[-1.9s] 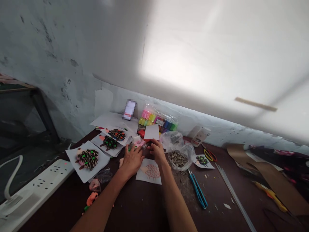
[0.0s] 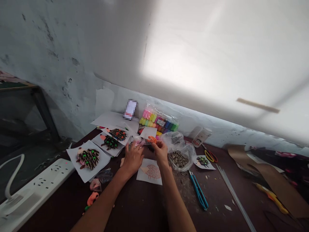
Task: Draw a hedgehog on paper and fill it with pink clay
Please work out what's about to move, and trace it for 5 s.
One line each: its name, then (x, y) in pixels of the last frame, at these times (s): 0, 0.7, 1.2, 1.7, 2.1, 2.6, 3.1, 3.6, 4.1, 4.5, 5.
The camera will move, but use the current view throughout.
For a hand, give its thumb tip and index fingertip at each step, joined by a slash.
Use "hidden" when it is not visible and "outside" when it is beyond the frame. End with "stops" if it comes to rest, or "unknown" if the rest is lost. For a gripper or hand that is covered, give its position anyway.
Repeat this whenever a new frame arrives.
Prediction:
orange clay packet: (147, 143) (146, 147) (147, 147) (144, 147) (143, 148) stops
left hand: (142, 153)/(145, 149) (143, 143)/(143, 144) (137, 152)/(140, 149) (137, 153)/(139, 154) (136, 151)/(140, 150) (140, 156)/(144, 149) stops

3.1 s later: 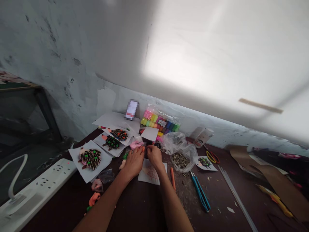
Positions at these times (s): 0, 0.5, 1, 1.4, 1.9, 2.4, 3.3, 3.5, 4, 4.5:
bright pink clay packet: (159, 139) (159, 139) (159, 139) (159, 139) (159, 139) (161, 138) (154, 141) (155, 139) (156, 146) (158, 146)
right hand: (149, 149)/(146, 147) (150, 145)/(149, 135) (152, 146)/(148, 140) (157, 148)/(154, 145) (155, 146)/(152, 146) (157, 144)/(157, 141) (155, 143)/(155, 141) (156, 141)/(157, 140) (156, 148)/(157, 149) (159, 150)/(158, 148)

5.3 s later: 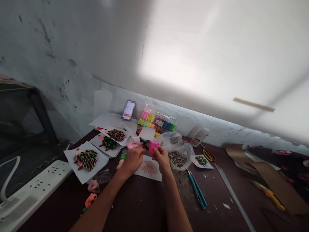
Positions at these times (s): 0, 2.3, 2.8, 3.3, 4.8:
bright pink clay packet: (154, 148) (156, 151) (155, 156) (155, 155) (147, 154)
paper with hedgehog drawing: (149, 168) (149, 168) (151, 177) (152, 173) (151, 174)
left hand: (141, 153)/(145, 153) (141, 156)/(143, 161) (143, 160)/(146, 162) (140, 160)/(143, 164) (139, 157)/(151, 149)
right hand: (153, 147)/(153, 147) (154, 152)/(155, 151) (154, 157)/(154, 157) (155, 157)/(155, 156) (151, 155)/(151, 159)

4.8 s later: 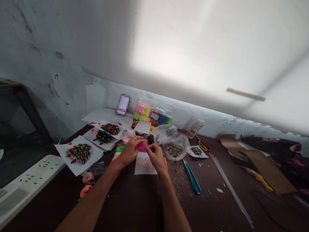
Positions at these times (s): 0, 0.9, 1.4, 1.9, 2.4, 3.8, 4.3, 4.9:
left hand: (135, 149)/(147, 141) (145, 147)/(146, 140) (141, 149)/(148, 142) (137, 147)/(144, 143) (137, 147)/(145, 144) (137, 147)/(146, 143) (137, 146)/(146, 142) (148, 148)/(144, 149)

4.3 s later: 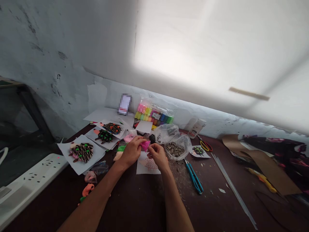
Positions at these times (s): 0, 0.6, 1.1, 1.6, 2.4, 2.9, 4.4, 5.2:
left hand: (138, 145)/(148, 141) (150, 147)/(146, 149) (144, 148)/(144, 151) (142, 147)/(141, 150) (143, 145)/(143, 149) (142, 145)/(140, 149) (143, 149)/(148, 143) (141, 148)/(142, 150)
right hand: (147, 146)/(149, 149) (149, 143)/(150, 149) (147, 145)/(148, 152) (146, 146)/(146, 152) (144, 147)/(143, 151) (145, 146)/(143, 151) (150, 144)/(150, 146) (144, 151)/(143, 145)

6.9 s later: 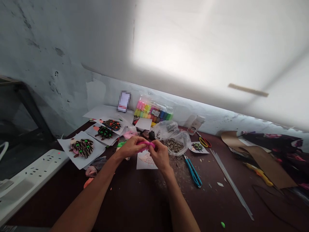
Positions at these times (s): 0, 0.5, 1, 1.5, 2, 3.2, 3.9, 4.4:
bright pink clay packet: (144, 144) (141, 143) (142, 143) (135, 140) stops
small lump of pink clay: (152, 146) (161, 148) (151, 156) stops
left hand: (149, 145)/(150, 147) (143, 142)/(145, 138) (141, 142)/(146, 141) (141, 150)/(144, 152) (140, 152)/(145, 154) stops
right hand: (149, 145)/(148, 148) (160, 147)/(162, 146) (153, 157)/(149, 155) (154, 156)/(150, 154) (156, 155)/(150, 151) (153, 158)/(146, 156) (151, 164)/(145, 159) (151, 164)/(146, 160)

